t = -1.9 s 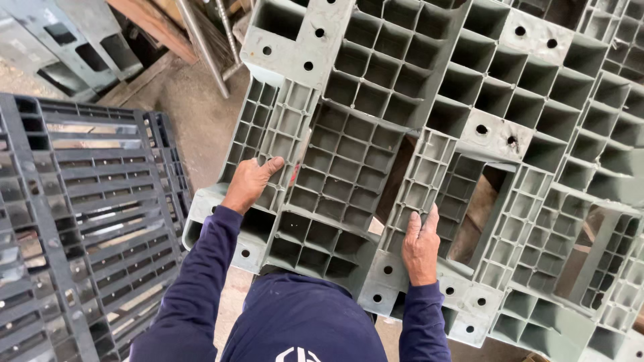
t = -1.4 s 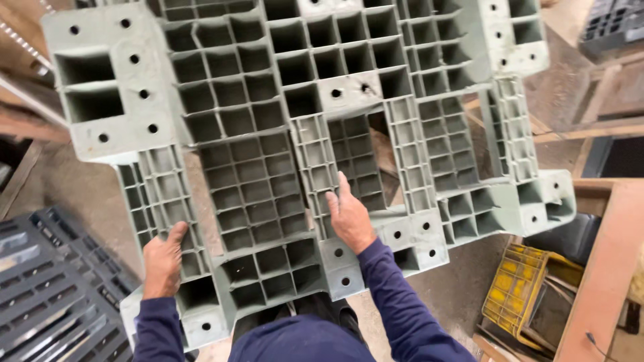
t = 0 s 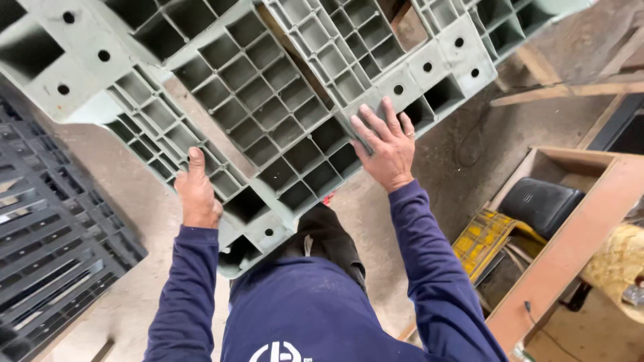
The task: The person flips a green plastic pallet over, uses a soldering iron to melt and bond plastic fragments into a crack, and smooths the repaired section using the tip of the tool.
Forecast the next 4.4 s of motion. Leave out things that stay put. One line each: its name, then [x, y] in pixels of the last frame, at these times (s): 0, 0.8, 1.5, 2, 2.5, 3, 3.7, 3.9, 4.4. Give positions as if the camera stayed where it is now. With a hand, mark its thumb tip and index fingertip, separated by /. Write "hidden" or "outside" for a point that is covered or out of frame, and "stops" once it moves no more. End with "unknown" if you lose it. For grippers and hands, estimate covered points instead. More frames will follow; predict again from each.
green plastic pallet: [247, 85] [183, 98] [184, 84] [129, 7] outside outside outside outside outside
left hand: [193, 150]/[203, 163] [258, 126]/[270, 128] [277, 59]/[295, 76] [268, 9]/[282, 18] outside/[333, 25] outside outside outside outside
right hand: [356, 141]/[353, 119] [352, 141]/[358, 116] [393, 60]/[399, 32] outside outside outside outside outside outside

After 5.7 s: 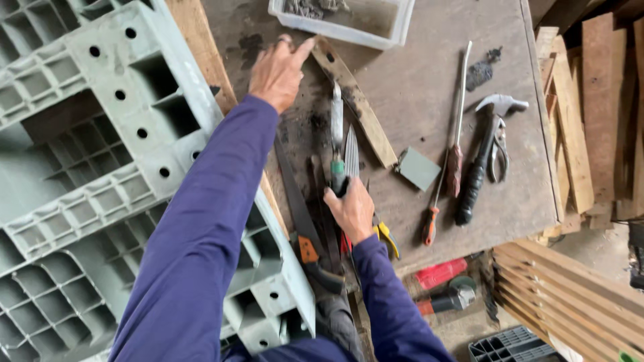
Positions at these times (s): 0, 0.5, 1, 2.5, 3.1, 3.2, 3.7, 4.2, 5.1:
green-handled soldering iron: [337, 156] [362, 149] [339, 151] [313, 190] [277, 280] [282, 297] outside outside [70, 318]
flat wooden stick with a hole: [354, 101] [361, 108] [352, 114] stops
small wet gray rag: [312, 7] [312, 7] outside [261, 79] [81, 342] [87, 338] [122, 342] [117, 332] [74, 210]
left hand: [298, 72]/[312, 38] [298, 99]/[299, 98] [305, 24]/[303, 17] [266, 100]/[258, 80] [87, 350]/[75, 340] [93, 348]/[79, 335] [123, 351]/[101, 340] [119, 341]/[96, 333] [66, 212]/[63, 211]
right hand: [327, 190]/[347, 182] [353, 195]/[360, 191] [335, 190]/[344, 186] [338, 214]/[342, 211] [318, 289]/[326, 281] [327, 313]/[336, 304] outside outside/[228, 339] [162, 332]/[159, 304]

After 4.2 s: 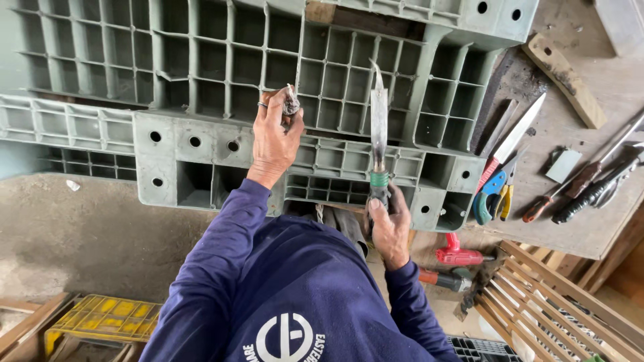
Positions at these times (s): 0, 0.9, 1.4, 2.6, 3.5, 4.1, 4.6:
green-handled soldering iron: [378, 156] [344, 90] [341, 84] stops
small wet gray rag: [290, 104] outside outside outside outside stops
left hand: [300, 112]/[291, 88] outside outside outside outside outside outside
right hand: [372, 200]/[379, 179] [342, 132]/[358, 106] [335, 127]/[355, 95] [327, 122]/[352, 89] [329, 122]/[350, 96] [330, 117]/[351, 93] [333, 124]/[351, 97]

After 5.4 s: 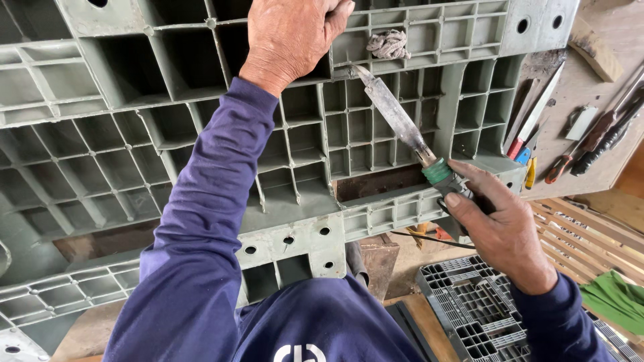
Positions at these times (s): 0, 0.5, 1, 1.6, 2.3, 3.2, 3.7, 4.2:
green-handled soldering iron: [421, 151] [416, 151] [422, 151] [415, 153] [417, 163] [419, 155] [413, 154] [386, 166]
left hand: [353, 1]/[330, 15] [346, 4]/[319, 21] outside/[309, 22] outside/[311, 24] [343, 2]/[320, 13] [338, 12]/[307, 22] unknown
right hand: [450, 200]/[453, 162] [442, 200]/[439, 172] [448, 202]/[454, 157] [434, 208]/[445, 157] [433, 215]/[440, 174] [443, 206]/[447, 162] [434, 205]/[441, 160] [394, 218]/[404, 179]

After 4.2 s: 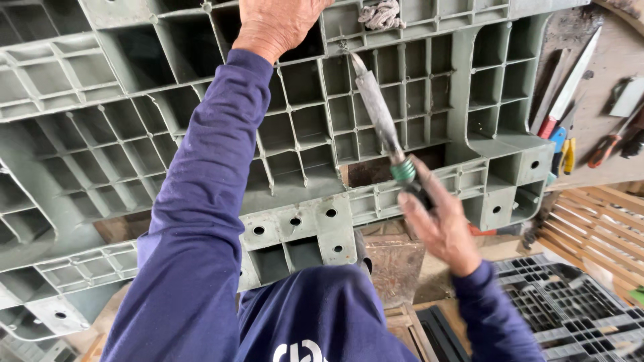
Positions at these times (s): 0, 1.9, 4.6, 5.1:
green-handled soldering iron: [392, 146] [380, 134] [360, 112] [461, 207]
left hand: outside/[310, 1] outside/[295, 0] unknown
right hand: [403, 200]/[412, 159] [372, 182]/[397, 144] [359, 169]/[373, 130] [466, 277]/[443, 234]

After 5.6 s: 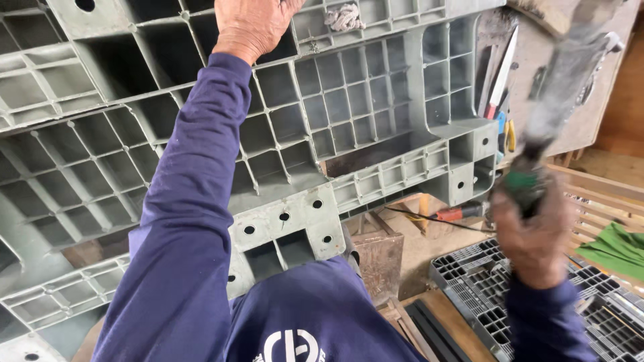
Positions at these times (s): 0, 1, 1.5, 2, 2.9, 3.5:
green-handled soldering iron: [538, 136] [422, 58] [419, 55] [422, 58] [421, 53] [425, 59]
right hand: [505, 192]/[531, 174] [488, 91]/[457, 43] [485, 90]/[454, 38] [486, 85]/[460, 39] [488, 68]/[452, 31] [494, 76]/[459, 36]

